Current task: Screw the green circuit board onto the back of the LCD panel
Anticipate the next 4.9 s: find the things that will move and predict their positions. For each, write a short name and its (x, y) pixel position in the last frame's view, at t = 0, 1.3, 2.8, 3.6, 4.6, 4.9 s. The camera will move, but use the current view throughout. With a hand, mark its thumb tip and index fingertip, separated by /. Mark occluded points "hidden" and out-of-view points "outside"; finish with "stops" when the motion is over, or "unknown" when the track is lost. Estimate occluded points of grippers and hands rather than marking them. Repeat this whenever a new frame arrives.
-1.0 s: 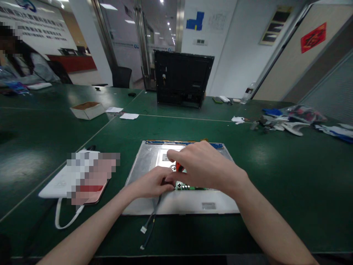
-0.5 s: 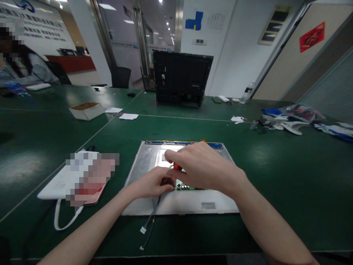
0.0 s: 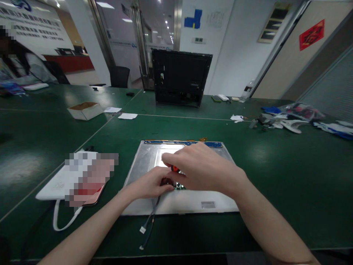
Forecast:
orange and black screwdriver: (174, 169) (174, 168) (190, 136) (216, 150) stops
left hand: (173, 188)/(175, 185) (174, 188)/(174, 187) (167, 166)/(168, 166) (173, 158)/(173, 160) (202, 169)/(204, 168) (201, 170)/(205, 168)
right hand: (172, 172)/(172, 169) (172, 172)/(172, 167) (191, 138)/(196, 131) (218, 151)/(217, 150) stops

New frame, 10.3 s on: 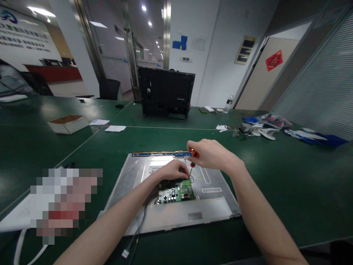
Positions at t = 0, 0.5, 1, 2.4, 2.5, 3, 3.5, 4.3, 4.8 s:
right hand: (191, 158)/(191, 154) (195, 160)/(191, 155) (193, 158)/(192, 154) (194, 160)/(190, 155) (194, 159)/(190, 155) (194, 163)/(190, 157) (193, 165)/(190, 159) (189, 158)/(191, 153) (192, 159)/(192, 153)

